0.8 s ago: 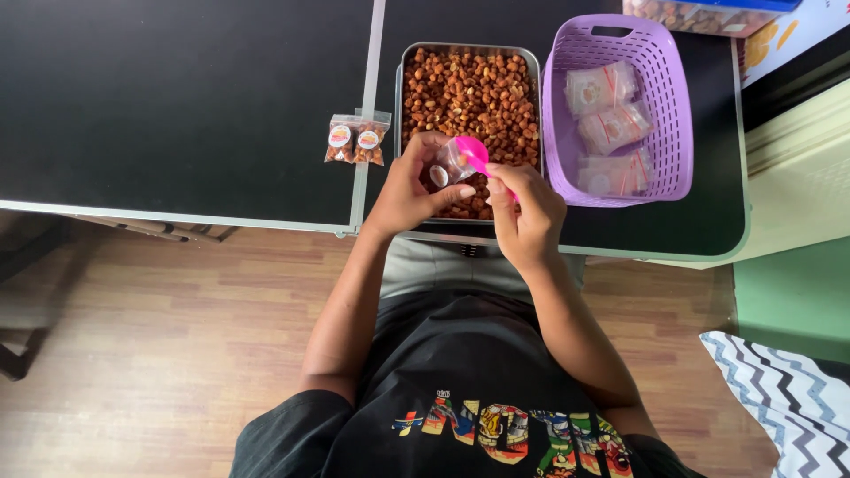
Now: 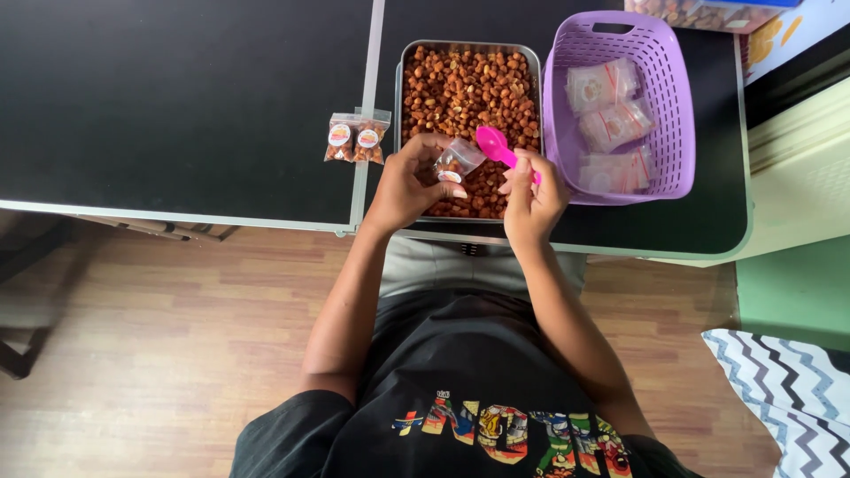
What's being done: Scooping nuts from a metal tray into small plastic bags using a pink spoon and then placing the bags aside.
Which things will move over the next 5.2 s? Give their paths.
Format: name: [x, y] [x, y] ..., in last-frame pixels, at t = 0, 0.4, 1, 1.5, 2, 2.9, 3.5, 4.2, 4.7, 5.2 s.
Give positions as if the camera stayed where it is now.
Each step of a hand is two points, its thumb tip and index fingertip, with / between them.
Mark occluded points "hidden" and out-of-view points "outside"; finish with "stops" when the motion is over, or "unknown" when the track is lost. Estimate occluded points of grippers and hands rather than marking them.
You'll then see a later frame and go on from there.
pink plastic spoon: [503, 153] [498, 157] [497, 157] [498, 157] [496, 158] [497, 159] [490, 168] [483, 171] [483, 170] [477, 172]
small clear plastic bag with round label: [454, 163] [454, 151] [454, 157] [450, 153] [447, 158] [432, 152] [437, 162] [429, 145] [446, 153] [438, 149]
left hand: [468, 193]/[455, 143] [459, 169]/[454, 139] [467, 177]/[459, 142] [462, 171]/[454, 135] [462, 178]/[455, 142] [447, 163]/[440, 124] [454, 173]/[452, 144] [433, 162]/[435, 127] [469, 179]/[442, 129] [454, 167]/[433, 129]
right hand: [528, 161]/[519, 151] [518, 160]/[509, 152] [514, 158]/[506, 152] [513, 159]/[505, 152] [511, 159]/[503, 152] [512, 159]/[504, 153] [510, 160]/[501, 161] [498, 157]/[490, 166] [498, 152]/[489, 164] [492, 147]/[482, 162]

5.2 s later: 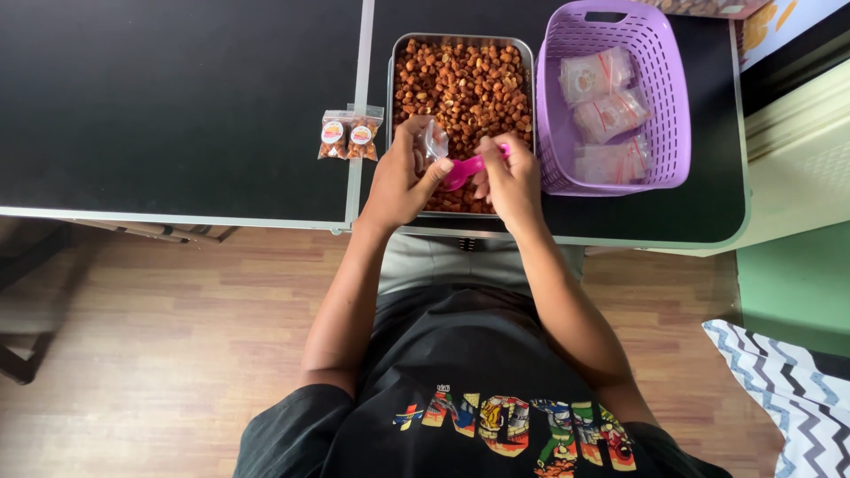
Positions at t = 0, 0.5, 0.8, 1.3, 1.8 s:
pink plastic spoon: [471, 166] [471, 163] [486, 152] [501, 139] [480, 148]
left hand: [448, 161]/[426, 122] [435, 152]/[426, 120] [442, 152]/[430, 119] [458, 170]/[441, 133] [459, 174]/[439, 138]
right hand: [486, 140]/[476, 155] [490, 138]/[479, 151] [520, 131]/[504, 141] [537, 128]/[521, 130] [500, 148]/[492, 142]

